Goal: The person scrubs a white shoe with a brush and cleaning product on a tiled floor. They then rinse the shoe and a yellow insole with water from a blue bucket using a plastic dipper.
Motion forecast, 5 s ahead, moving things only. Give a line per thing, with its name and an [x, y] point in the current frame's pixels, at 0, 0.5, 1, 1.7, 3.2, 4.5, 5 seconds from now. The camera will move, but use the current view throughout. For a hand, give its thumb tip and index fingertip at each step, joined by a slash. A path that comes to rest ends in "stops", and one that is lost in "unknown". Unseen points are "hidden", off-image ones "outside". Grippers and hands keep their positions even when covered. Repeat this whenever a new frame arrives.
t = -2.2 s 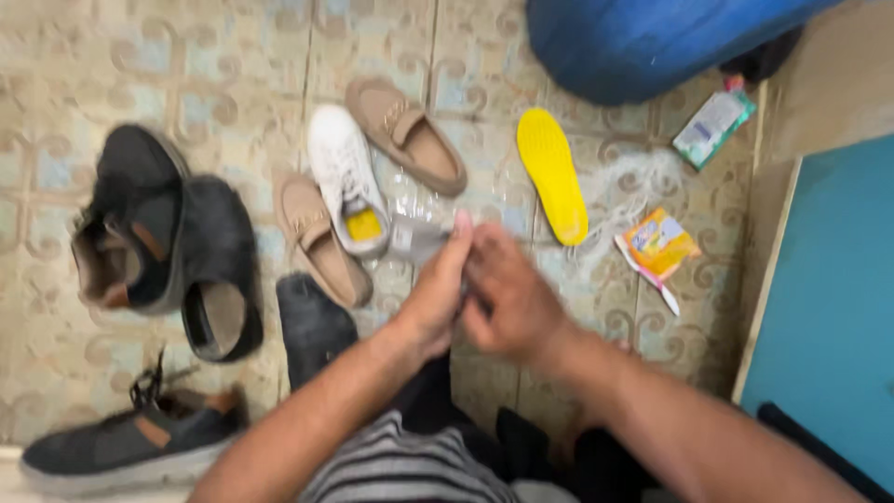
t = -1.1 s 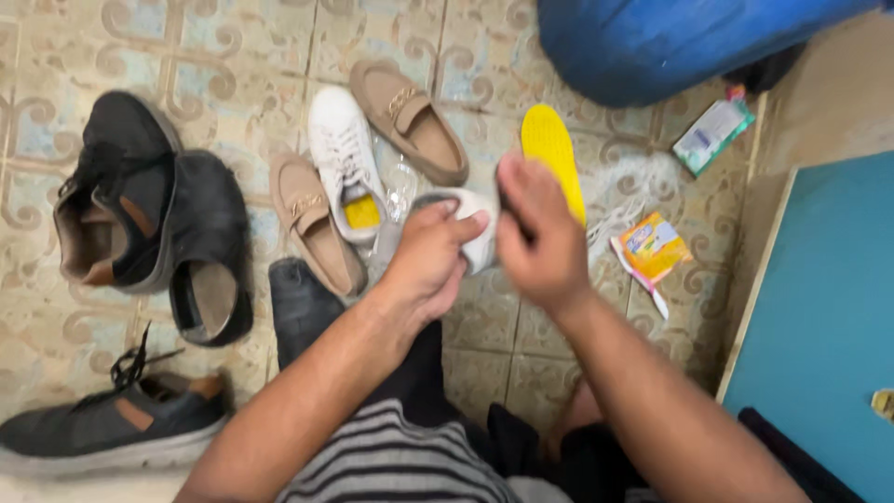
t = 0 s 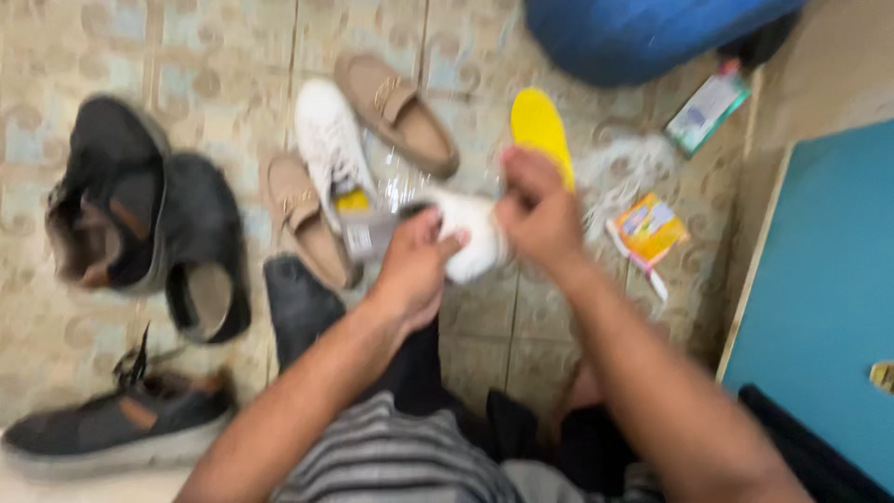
white sneaker without laces: [450, 235] [474, 234] [454, 268] [464, 281] [478, 278] [509, 249] [477, 261]
black scrub brush: hidden [490, 273] hidden hidden [535, 242] [455, 250] [535, 252]
left hand: [470, 233]/[479, 210] [451, 216]/[466, 225] [442, 242]/[458, 249] [448, 248]/[456, 265] [445, 243]/[451, 254] [440, 236]/[467, 227] [476, 266]/[453, 246]
right hand: [504, 208]/[498, 163] [481, 290]/[469, 244] [468, 278]/[451, 244] [495, 263]/[485, 233] [523, 241]/[523, 217] [445, 263]/[440, 217] [531, 253]/[541, 223]

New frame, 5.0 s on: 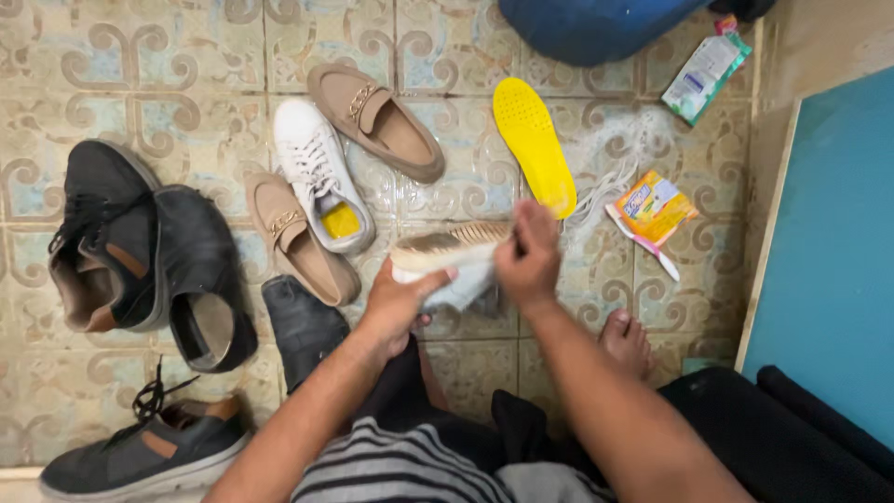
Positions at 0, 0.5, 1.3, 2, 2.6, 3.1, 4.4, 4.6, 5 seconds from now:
white sneaker without laces: [454, 263] [443, 271] [430, 261] [462, 245] [448, 240] [446, 238] [515, 244] [506, 251] [482, 271]
black scrub brush: [518, 245] [501, 237] [443, 252] [384, 267] [474, 239] [468, 230] [505, 164] [486, 237] [483, 233]
left hand: [451, 269]/[430, 249] [430, 282]/[421, 274] [414, 270]/[418, 271] [373, 254]/[395, 240] [454, 260]/[413, 227] [456, 251]/[448, 211] [517, 257]/[494, 207] [489, 232]/[487, 204] [494, 227]/[497, 195]
right hand: [515, 245]/[521, 213] [493, 236]/[500, 202] [459, 214]/[462, 177] [383, 266]/[376, 241] [468, 243]/[470, 203] [460, 242]/[437, 200] [493, 171]/[484, 138] [482, 227]/[470, 171] [483, 276]/[465, 217]

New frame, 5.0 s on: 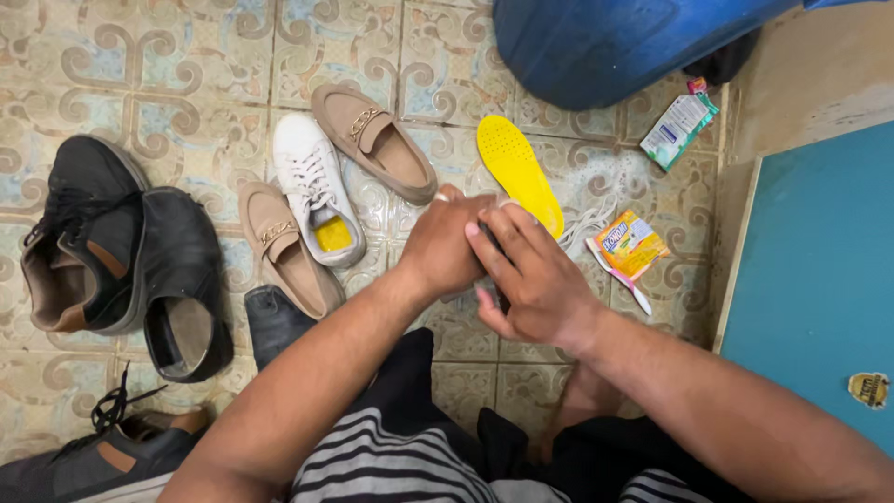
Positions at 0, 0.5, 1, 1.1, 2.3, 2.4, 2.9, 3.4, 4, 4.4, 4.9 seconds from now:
white sneaker without laces: [486, 289] [465, 292] [507, 271] [518, 265] [502, 281] [497, 279] [489, 275] [511, 264] [508, 254] [469, 238] [462, 255]
black scrub brush: [493, 251] [504, 225] [513, 201] [515, 194] hidden hidden hidden [463, 298] [554, 206] [489, 235] [530, 255]
left hand: [500, 248]/[506, 218] [502, 247]/[507, 215] [514, 268]/[509, 222] [512, 280]/[510, 229] [496, 335]/[529, 291] [499, 331]/[520, 297] [468, 339]/[511, 334] [465, 355]/[510, 353] [485, 256]/[481, 207] [459, 251]/[441, 199] [397, 263]/[426, 272]
right hand: [488, 293]/[478, 235] [495, 267]/[477, 215] [503, 233]/[498, 182] [503, 202]/[498, 165] [491, 235]/[496, 233] [484, 231]/[488, 239] [505, 270]/[488, 243] [476, 313]/[453, 283] [568, 211]/[562, 182] [494, 235]/[499, 194] [565, 278]/[578, 249]

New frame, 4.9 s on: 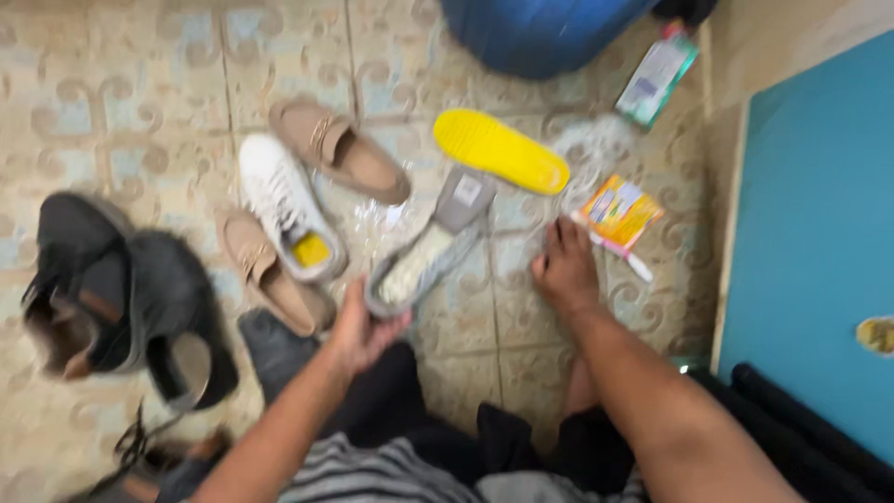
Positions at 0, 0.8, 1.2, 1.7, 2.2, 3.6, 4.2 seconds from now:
white sneaker without laces: [426, 254] [432, 233] [424, 232] [421, 238] [414, 219] [431, 294] [431, 294]
black scrub brush: [498, 245] [559, 261] stops
blue plastic dipper: hidden outside outside outside outside [486, 129] [470, 129]
left hand: [363, 273]/[396, 276] [423, 274]/[414, 287] [426, 249]/[411, 230] [420, 232]/[401, 214] [386, 252]/[389, 251] [521, 218]/[522, 209] [528, 188]/[509, 169]
right hand: [540, 260]/[549, 229] outside outside outside outside [505, 250]/[511, 230] [509, 233]/[518, 216]

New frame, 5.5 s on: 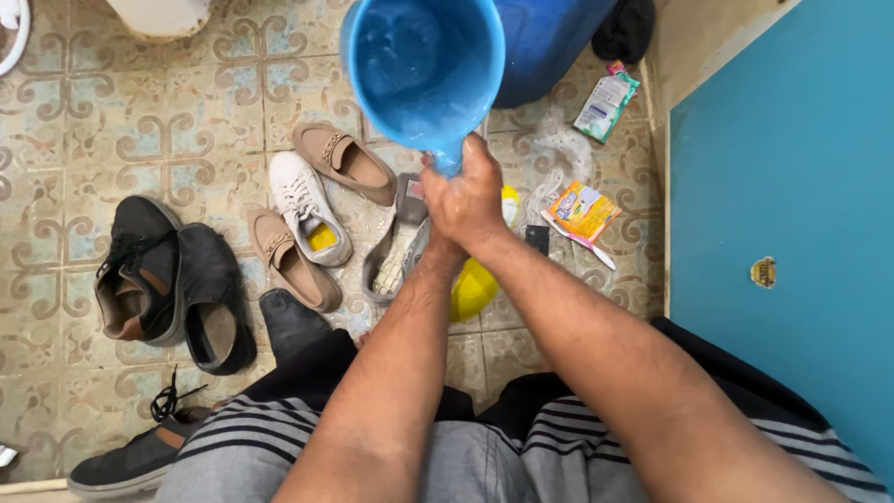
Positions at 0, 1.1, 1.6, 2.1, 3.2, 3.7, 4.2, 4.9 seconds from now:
yellow insole: [478, 277] [468, 207] [489, 213] [521, 199] [518, 177] [512, 245] [507, 235] [493, 167]
blue plastic dipper: [423, 67] [436, 71] [563, 89] [595, 132] [641, 96] [606, 136] [642, 188] [639, 150]
left hand: [487, 199]/[472, 173] [482, 196]/[470, 165] [512, 184]/[498, 174] [546, 209]/[529, 192] [503, 209]/[509, 202] [482, 256]/[482, 249] [510, 282]/[472, 266] [494, 230]/[496, 235]
right hand: [425, 164]/[433, 149] [474, 124]/[506, 137] [599, 155]/[658, 145] [625, 200]/[675, 166] [684, 173]/[764, 152] [669, 205]/[731, 194] [717, 250]/[772, 239] [722, 231]/[778, 221]

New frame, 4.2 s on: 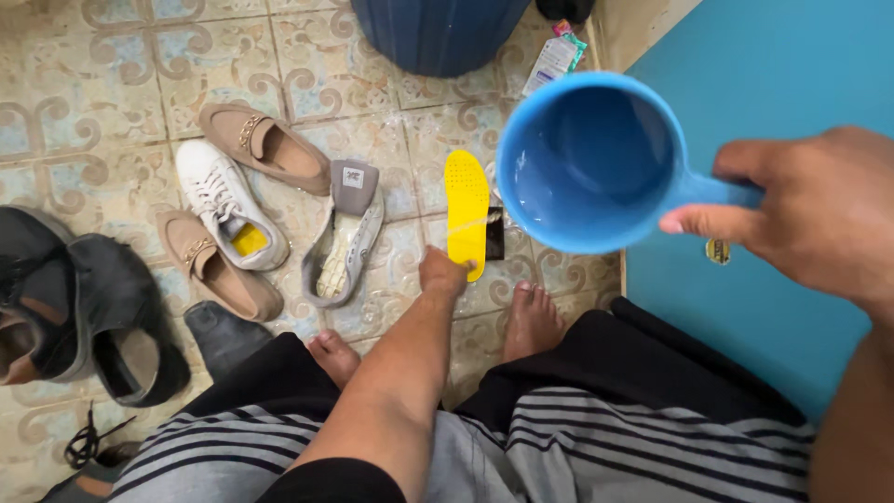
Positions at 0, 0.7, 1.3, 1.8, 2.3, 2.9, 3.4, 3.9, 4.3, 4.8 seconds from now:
yellow insole: [467, 214] [443, 145] [469, 216] [464, 223] [446, 223] [441, 225] [455, 222] [451, 246] stops
blue plastic dipper: [592, 165] [585, 125] [573, 106] [563, 103] [552, 94] [533, 103] [534, 101] [484, 51] [406, 50] [391, 144]
left hand: [473, 264]/[433, 251] [450, 213]/[453, 218] [424, 236]/[424, 219] [425, 234]/[429, 226] [413, 252]/[401, 259] [411, 237]/[394, 255] [440, 225]/[438, 224] [454, 191]/[458, 113] [373, 88]/[349, 35] [329, 175]/[271, 71]
right hand: [674, 229]/[730, 210] [678, 210]/[735, 193] [652, 195]/[706, 173] [653, 195]/[708, 169] [649, 190]/[710, 158] [647, 212]/[701, 185] [635, 205]/[700, 171] [522, 145]/[542, 170] [478, 121]/[469, 145] [426, 209]/[420, 209]

